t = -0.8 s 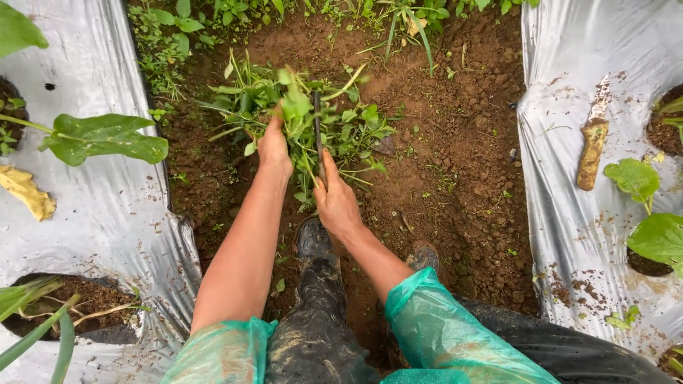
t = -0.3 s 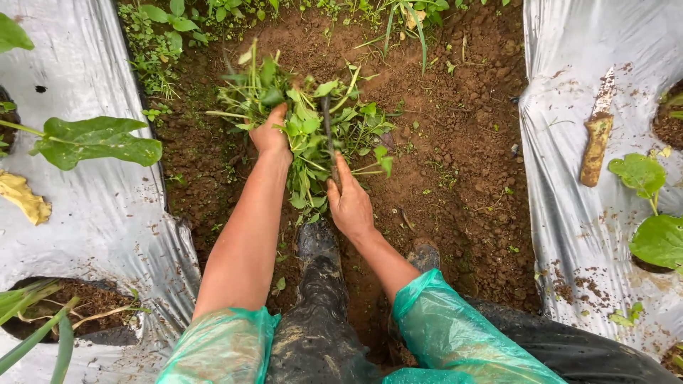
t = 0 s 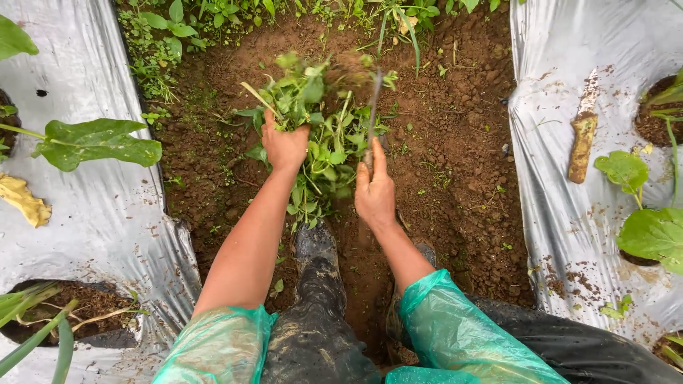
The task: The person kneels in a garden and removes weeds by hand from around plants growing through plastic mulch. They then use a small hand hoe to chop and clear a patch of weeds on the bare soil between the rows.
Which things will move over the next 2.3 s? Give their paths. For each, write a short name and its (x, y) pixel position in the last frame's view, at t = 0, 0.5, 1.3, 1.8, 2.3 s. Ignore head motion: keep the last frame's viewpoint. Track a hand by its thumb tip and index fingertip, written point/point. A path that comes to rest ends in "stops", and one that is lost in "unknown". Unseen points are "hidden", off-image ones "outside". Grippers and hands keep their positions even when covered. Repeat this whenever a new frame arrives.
bunch of pulled green weeds: (315, 123) (316, 132) (267, 113) stops
small hand hoe with wooden handle: (369, 144) (387, 175) (308, 150) (322, 141) (301, 64)
left hand: (307, 128)/(269, 113) (321, 145)/(282, 123) (281, 129)/(229, 120) (277, 111)/(229, 110) (275, 120)/(226, 117)
right hand: (367, 167)/(378, 140) (377, 185)/(392, 169) (307, 177)/(313, 150) (324, 169)/(329, 137) (302, 84)/(303, 52)

